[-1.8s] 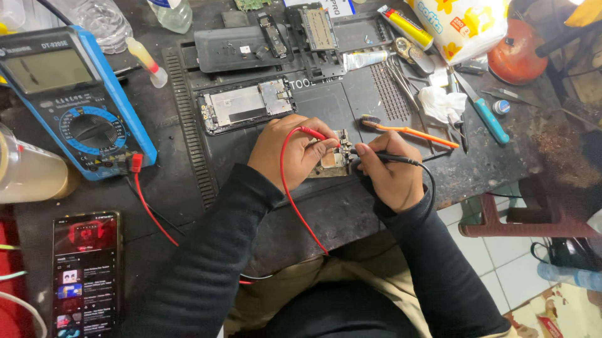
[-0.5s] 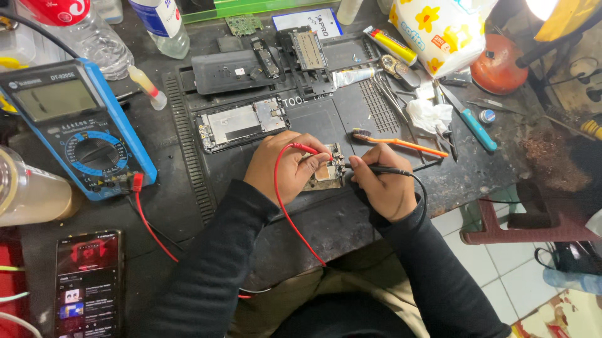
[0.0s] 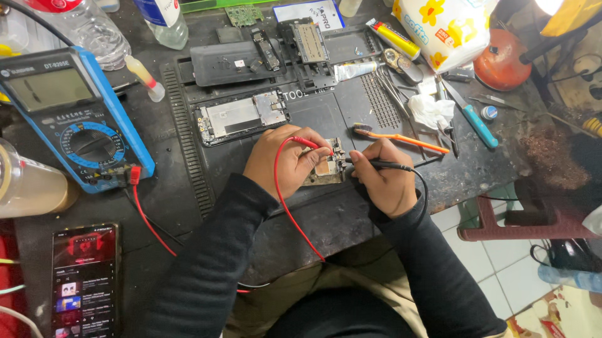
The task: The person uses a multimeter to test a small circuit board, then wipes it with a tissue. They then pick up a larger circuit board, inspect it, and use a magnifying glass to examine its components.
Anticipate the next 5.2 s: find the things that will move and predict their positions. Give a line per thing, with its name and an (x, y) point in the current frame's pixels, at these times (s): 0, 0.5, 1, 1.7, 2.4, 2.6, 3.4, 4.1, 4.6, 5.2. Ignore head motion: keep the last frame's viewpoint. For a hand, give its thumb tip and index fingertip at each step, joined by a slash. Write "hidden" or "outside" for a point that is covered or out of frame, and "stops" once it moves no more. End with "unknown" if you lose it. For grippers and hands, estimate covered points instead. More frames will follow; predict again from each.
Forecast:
right hand: (355, 157)/(363, 167) (359, 156)/(365, 166) (358, 155)/(364, 167) (355, 157)/(363, 168) (355, 159)/(364, 170) (359, 154)/(368, 167) (356, 152)/(365, 169) (356, 153)/(365, 170) (366, 150)/(368, 162) (361, 157)/(364, 162)

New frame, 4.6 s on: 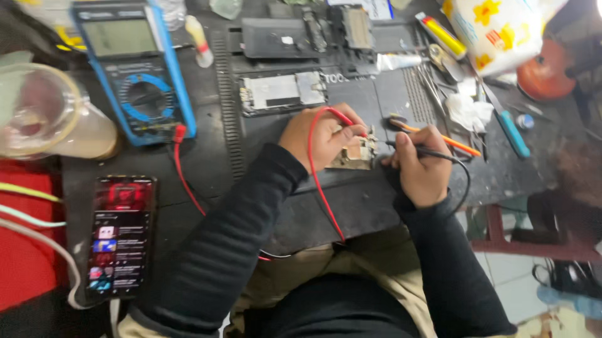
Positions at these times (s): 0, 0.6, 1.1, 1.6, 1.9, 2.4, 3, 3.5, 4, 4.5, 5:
red multimeter probe: (343, 118) (345, 121) (349, 124) (352, 131) stops
black multimeter probe: (420, 150) (413, 154) stops
left hand: (362, 135)/(364, 134) (366, 138)/(362, 135) (367, 141)/(362, 137) stops
right hand: (402, 141)/(402, 153) (395, 147)/(398, 153) (389, 153)/(396, 151) (394, 148)/(396, 159) stops

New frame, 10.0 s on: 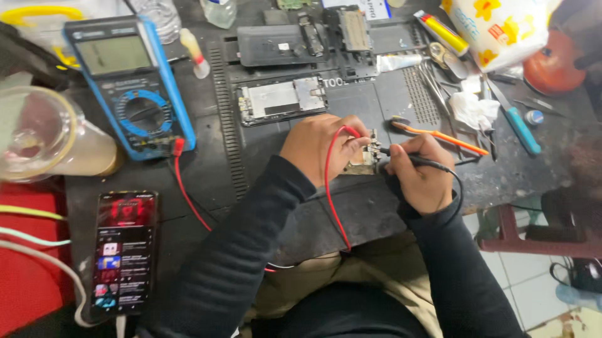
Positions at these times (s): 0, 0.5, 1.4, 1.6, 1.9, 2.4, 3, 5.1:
right hand: (394, 150)/(398, 161) (394, 150)/(399, 161) (396, 151)/(399, 160) (395, 151)/(400, 161) (394, 148)/(400, 159) (395, 150)/(400, 163) (397, 148)/(403, 161) (387, 189)/(392, 166)

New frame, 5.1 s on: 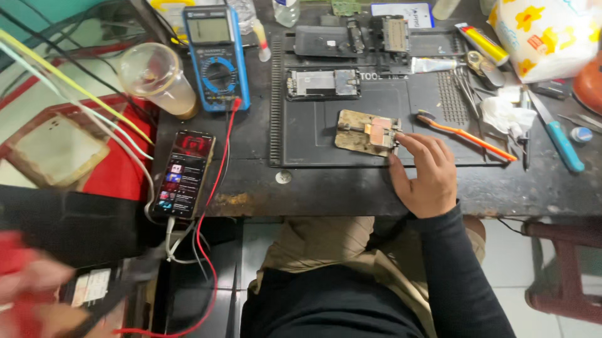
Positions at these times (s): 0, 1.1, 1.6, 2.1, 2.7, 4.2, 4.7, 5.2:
orange toothbrush: (467, 136) (467, 136) (467, 136) (467, 136) (467, 136) (467, 136) (451, 117) (443, 150)
right hand: (390, 160)/(396, 140) (386, 162)/(390, 145) (390, 161)/(391, 152) (392, 162)/(394, 153) (396, 166)/(398, 156) (426, 149)/(425, 142) (451, 125)/(449, 119) (432, 138)/(442, 154)

